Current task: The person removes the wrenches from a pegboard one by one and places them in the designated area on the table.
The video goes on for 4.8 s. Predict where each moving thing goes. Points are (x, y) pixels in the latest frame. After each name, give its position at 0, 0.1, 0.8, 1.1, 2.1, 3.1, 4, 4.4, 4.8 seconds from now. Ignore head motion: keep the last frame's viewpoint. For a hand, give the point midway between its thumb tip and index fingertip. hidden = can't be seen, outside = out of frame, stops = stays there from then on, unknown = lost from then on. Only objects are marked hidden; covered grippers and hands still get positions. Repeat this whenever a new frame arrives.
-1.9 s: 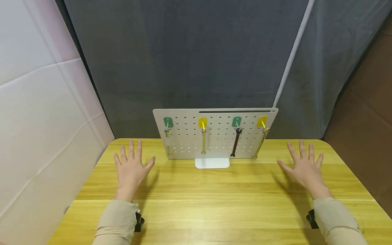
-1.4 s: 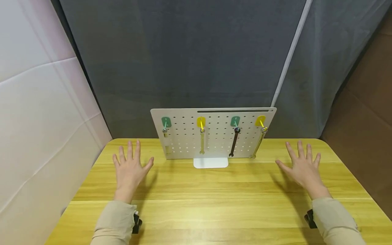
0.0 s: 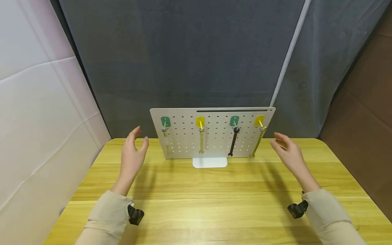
large silver wrench: (258, 142) (258, 142) (258, 142) (258, 144) (261, 155) (260, 159) (270, 176) (270, 179) (270, 182)
left hand: (136, 133) (137, 130) (144, 125) (146, 124) (148, 117) stops
right hand: (264, 136) (261, 136) (252, 140) (250, 141) (253, 145) (249, 151) (259, 167) (259, 171) (260, 174)

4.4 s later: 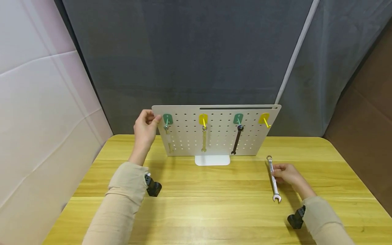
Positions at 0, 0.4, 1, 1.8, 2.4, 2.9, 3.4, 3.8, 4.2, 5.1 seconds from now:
purple wrench: (237, 140) (237, 140) (237, 140) (237, 140) (236, 142) (237, 149) (241, 151) (241, 150) (242, 149) (254, 153)
right hand: (263, 170) (263, 173) (263, 173) (235, 143) (228, 143) (228, 148) (231, 148) (232, 146) (232, 146) (245, 149)

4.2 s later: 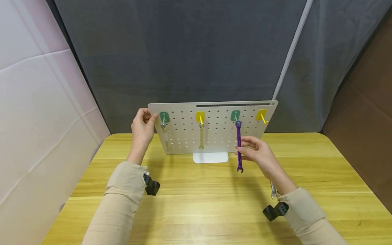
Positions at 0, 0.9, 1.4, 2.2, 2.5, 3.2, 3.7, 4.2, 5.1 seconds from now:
purple wrench: (239, 146) (252, 150) (269, 159) (279, 172) (281, 175) stops
right hand: (229, 143) (242, 147) (257, 155) (270, 168) (272, 172) (272, 173) (271, 174) (271, 174) (248, 154)

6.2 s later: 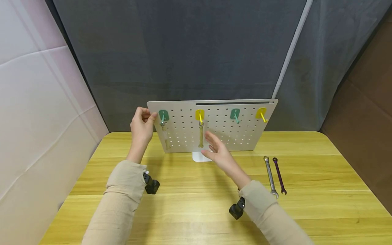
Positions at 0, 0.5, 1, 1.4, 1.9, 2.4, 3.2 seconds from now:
small silver wrench: (201, 135) (201, 140) (203, 144) (204, 144) (203, 144) (205, 143) (232, 151)
right hand: (196, 141) (193, 143) (194, 144) (196, 145) (195, 144) (197, 143) (222, 150)

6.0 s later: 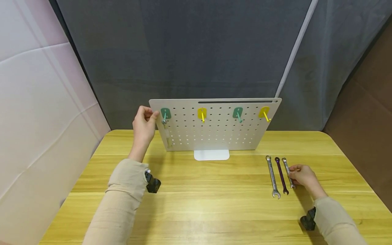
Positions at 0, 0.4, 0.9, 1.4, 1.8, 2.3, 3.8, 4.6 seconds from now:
silver wrench with white label: (167, 133) (167, 133) (167, 133) (167, 133) (167, 133) (167, 133) (166, 141) (166, 143)
right hand: (280, 171) (280, 171) (280, 170) (262, 156) (227, 149) (189, 144) (158, 145) (158, 144)

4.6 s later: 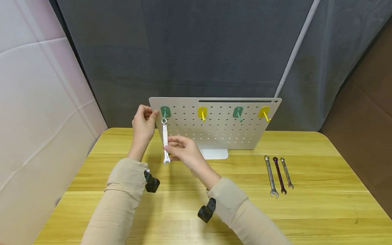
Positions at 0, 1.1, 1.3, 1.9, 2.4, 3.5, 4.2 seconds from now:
silver wrench with white label: (165, 142) (169, 140) (177, 143) (211, 157) (243, 165) (291, 167) (295, 171)
right hand: (157, 143) (161, 143) (168, 146) (202, 158) (233, 165) (281, 167) (287, 171)

